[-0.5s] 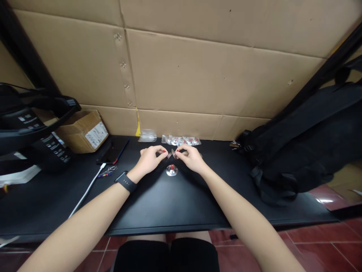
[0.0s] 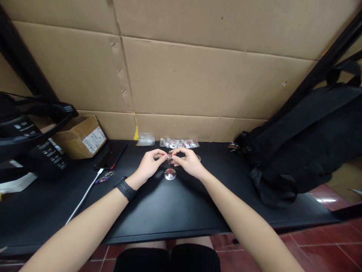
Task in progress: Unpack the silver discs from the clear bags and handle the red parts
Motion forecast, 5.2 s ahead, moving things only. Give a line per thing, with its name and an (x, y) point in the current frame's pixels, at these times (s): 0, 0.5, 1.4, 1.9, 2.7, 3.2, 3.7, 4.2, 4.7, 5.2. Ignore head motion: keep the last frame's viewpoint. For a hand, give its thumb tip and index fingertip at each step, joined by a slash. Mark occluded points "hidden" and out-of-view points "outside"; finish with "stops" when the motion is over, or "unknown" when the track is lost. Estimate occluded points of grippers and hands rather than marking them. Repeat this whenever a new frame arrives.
silver disc with red part: (169, 158) (168, 157) (180, 149) (184, 150) (187, 165) (183, 163) (176, 161) (177, 156) (176, 156) (172, 157)
silver disc with red part: (171, 158) (170, 158) (183, 150) (186, 151) (188, 167) (184, 165) (176, 163) (177, 157) (178, 157) (174, 157)
small clear plastic bag: (146, 140) (146, 140) (147, 142) (176, 164) (175, 160) (172, 158) (171, 157) (172, 160) (173, 160) (169, 158)
left hand: (169, 156)/(168, 156) (167, 156)/(166, 157) (149, 148)/(151, 146) (175, 172)/(178, 172) (168, 171)/(178, 169) (162, 171)/(177, 169) (159, 172)/(176, 171) (159, 170)/(175, 173) (167, 162)/(167, 160) (166, 159)/(161, 163)
right hand: (172, 157)/(172, 157) (170, 159)/(168, 152) (178, 156)/(177, 145) (183, 158)/(179, 147) (187, 174)/(187, 167) (182, 171)/(183, 165) (179, 166)/(177, 159) (176, 159)/(174, 154) (179, 164)/(177, 160) (178, 159)/(176, 156)

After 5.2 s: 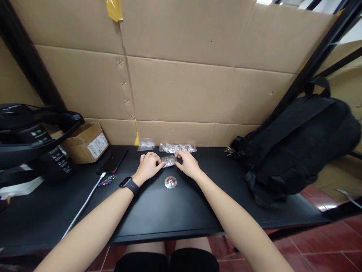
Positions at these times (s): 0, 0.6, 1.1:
left hand: (165, 163)/(161, 167) (162, 163)/(165, 155) (162, 164)/(164, 159)

